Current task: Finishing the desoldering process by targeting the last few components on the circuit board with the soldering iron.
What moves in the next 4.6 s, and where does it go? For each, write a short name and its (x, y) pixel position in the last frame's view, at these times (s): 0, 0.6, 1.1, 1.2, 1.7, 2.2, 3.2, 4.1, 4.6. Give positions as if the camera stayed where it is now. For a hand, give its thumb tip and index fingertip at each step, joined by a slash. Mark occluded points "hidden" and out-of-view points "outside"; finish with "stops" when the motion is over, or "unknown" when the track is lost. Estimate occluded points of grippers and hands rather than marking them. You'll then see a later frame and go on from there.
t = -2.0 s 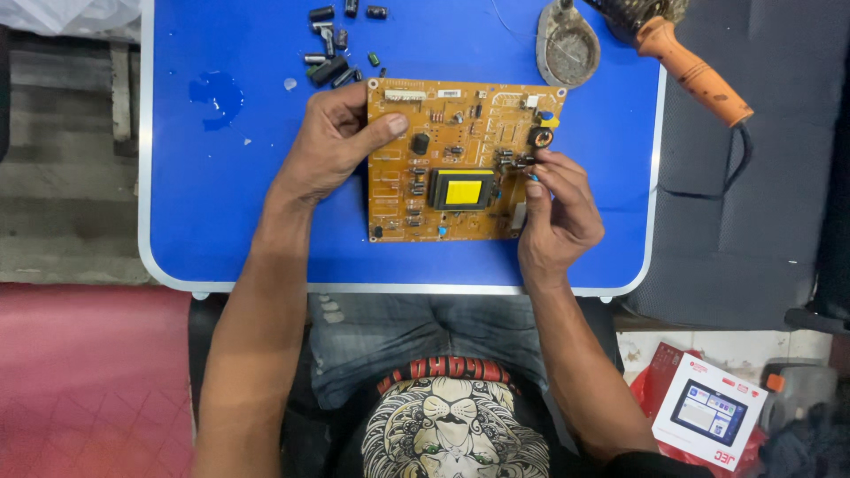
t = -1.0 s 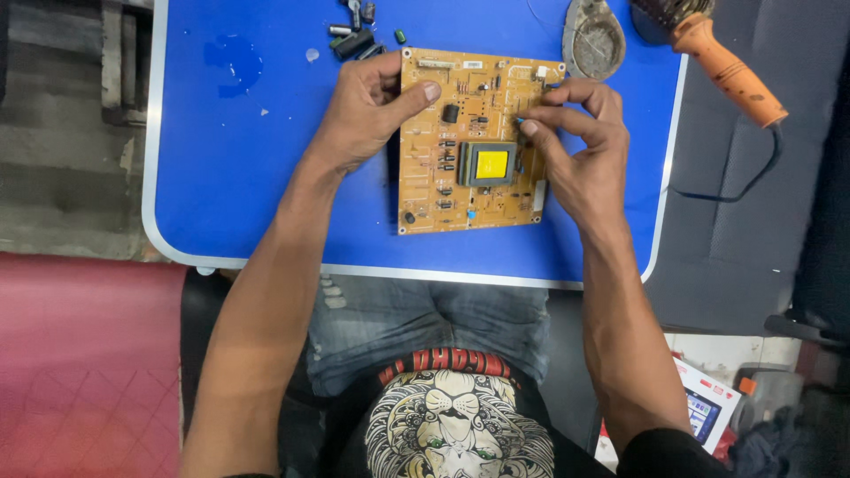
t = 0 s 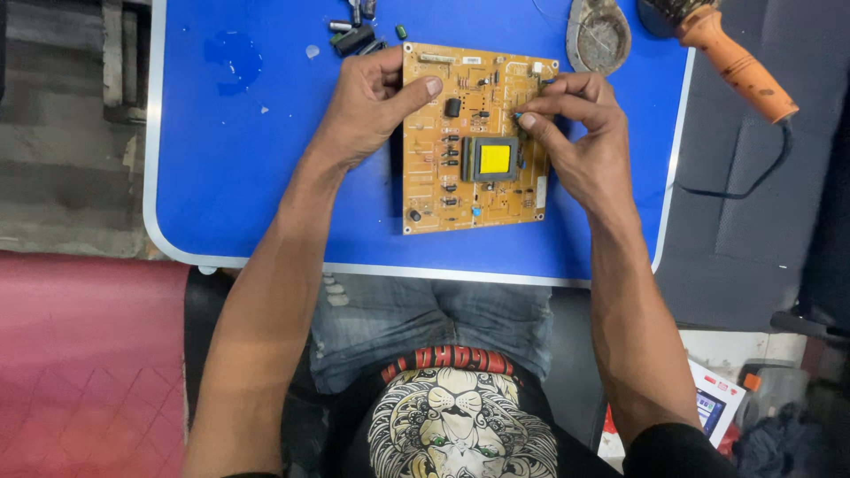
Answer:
right hand: (521, 117)/(524, 106) (515, 118)/(517, 106) (529, 112)/(530, 105) (536, 108)/(537, 101) (551, 109)/(549, 100) (532, 119)/(531, 110) stops

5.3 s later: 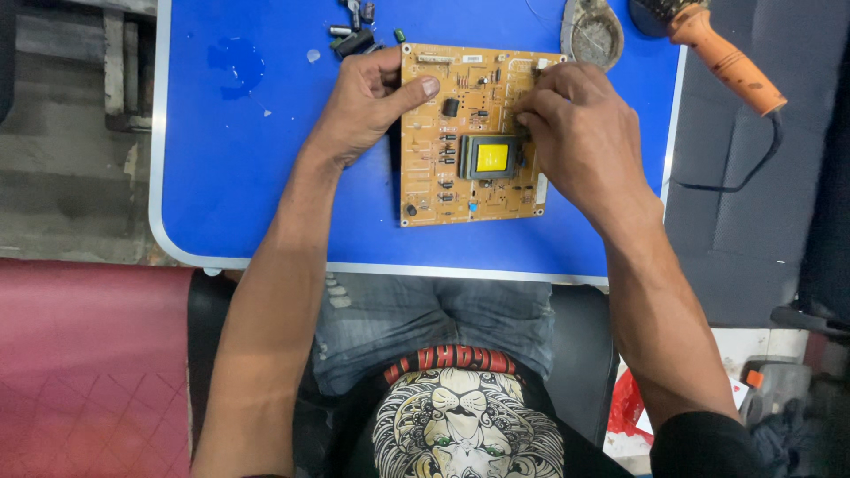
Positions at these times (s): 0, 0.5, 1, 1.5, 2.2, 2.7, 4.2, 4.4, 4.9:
left hand: (437, 86)/(447, 67) (437, 87)/(446, 66) (438, 84)/(447, 69) (438, 86)/(447, 68) (438, 85)/(445, 74) (438, 82)/(444, 73) (424, 81)/(435, 68) (425, 86)/(433, 73) (435, 109)/(435, 79)
right hand: (526, 111)/(526, 108) (525, 113)/(522, 106) (514, 114)/(513, 106) (517, 111)/(513, 109) (517, 116)/(512, 111) (515, 119)/(510, 116) (576, 118)/(570, 89) (552, 136)/(569, 98) (553, 146)/(580, 105)

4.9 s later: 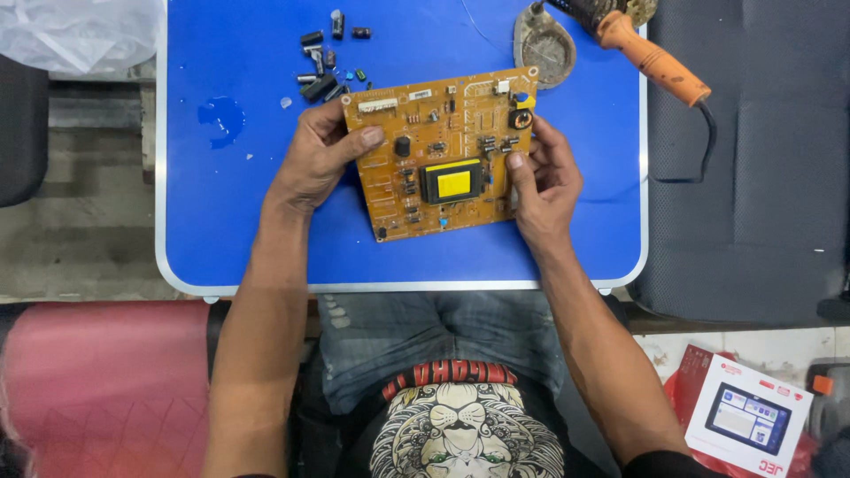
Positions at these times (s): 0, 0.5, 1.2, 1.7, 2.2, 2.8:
orange circuit board with yellow transformer: (442, 154) (448, 141) (446, 134) stops
left hand: (387, 135)/(385, 109) (400, 136)/(399, 105) (403, 140)/(403, 102) (407, 140)/(408, 100) (406, 143)/(405, 87) (414, 144)/(401, 79)
right hand: (515, 154)/(535, 113) (523, 140)/(532, 105) (503, 165)/(508, 152) (498, 157)/(499, 148) stops

